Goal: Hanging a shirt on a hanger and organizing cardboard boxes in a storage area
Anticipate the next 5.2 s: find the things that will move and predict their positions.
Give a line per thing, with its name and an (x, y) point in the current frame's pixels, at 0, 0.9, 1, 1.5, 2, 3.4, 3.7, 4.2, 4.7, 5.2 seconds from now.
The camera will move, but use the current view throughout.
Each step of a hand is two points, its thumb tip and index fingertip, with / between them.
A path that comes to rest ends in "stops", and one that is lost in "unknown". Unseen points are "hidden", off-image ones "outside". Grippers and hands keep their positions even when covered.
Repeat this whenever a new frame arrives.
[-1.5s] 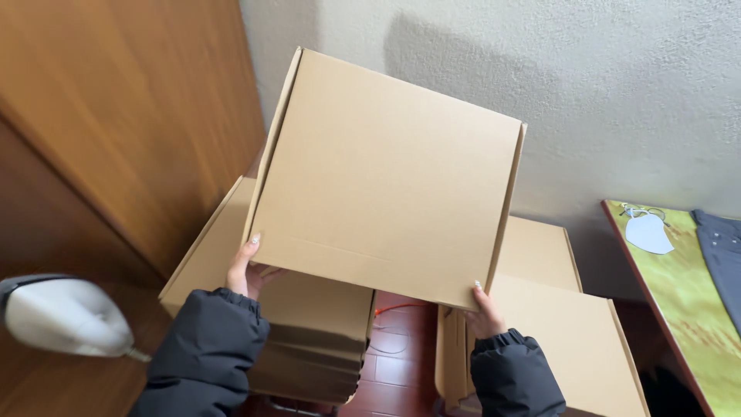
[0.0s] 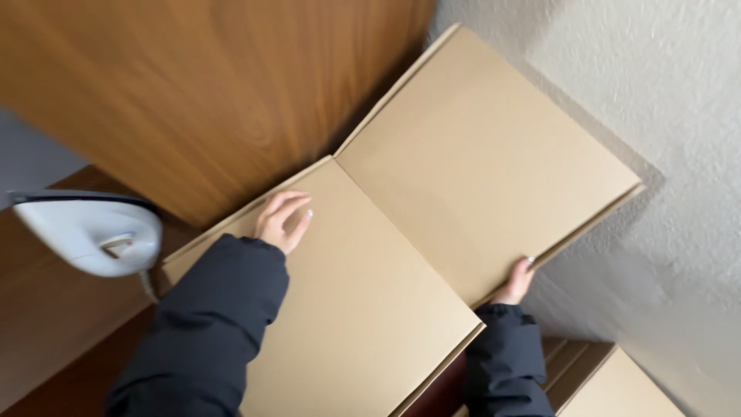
flat brown cardboard box: (486, 168) (431, 229) (427, 226) (428, 226) (428, 226) hidden hidden hidden hidden hidden
flat brown cardboard box: (324, 303) (324, 303) (324, 303) (324, 303) (324, 303) (346, 297) (319, 307) (115, 408) outside outside
left hand: (311, 213)/(312, 200) (330, 214)/(334, 194) (330, 214)/(333, 194) (330, 210)/(332, 189) (323, 211)/(327, 190) (221, 319)/(217, 312) (168, 363)/(179, 346) outside outside outside
right hand: (528, 259)/(530, 260) (444, 253)/(467, 263) (441, 251)/(467, 260) (444, 268)/(444, 266) (453, 256)/(456, 249) (435, 255)/(445, 242) (427, 289)/(435, 267) outside outside outside

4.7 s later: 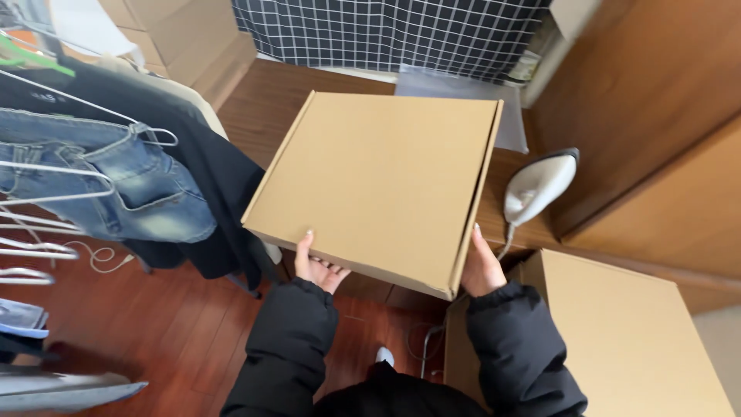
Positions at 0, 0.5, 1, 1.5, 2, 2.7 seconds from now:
flat brown cardboard box: (382, 185) (329, 132) (301, 91) (294, 84) (296, 79) (294, 65)
left hand: (310, 232)/(325, 240) (283, 171)/(301, 188) (264, 131)/(282, 158) (266, 127)/(277, 156) (272, 122)/(276, 143) (264, 104)/(269, 110)
right hand: (478, 228)/(454, 224) (419, 175)/(406, 171) (376, 131)/(369, 132) (372, 126)/(369, 130) (373, 118)/(368, 134) (372, 123)/(366, 121)

